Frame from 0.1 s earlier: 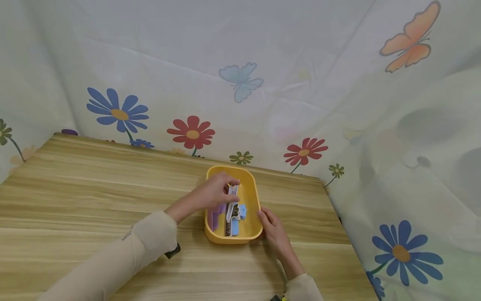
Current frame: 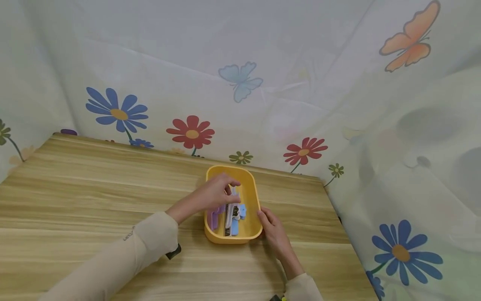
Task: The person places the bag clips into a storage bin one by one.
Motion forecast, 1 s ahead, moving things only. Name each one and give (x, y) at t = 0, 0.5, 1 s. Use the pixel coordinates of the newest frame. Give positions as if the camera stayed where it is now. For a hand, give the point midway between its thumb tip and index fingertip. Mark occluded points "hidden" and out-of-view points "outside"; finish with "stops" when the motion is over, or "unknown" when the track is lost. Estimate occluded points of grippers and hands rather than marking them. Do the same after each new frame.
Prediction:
pale lilac-white bag clip: (231, 207) (225, 213) (223, 214)
left hand: (236, 192) (232, 191) (217, 187)

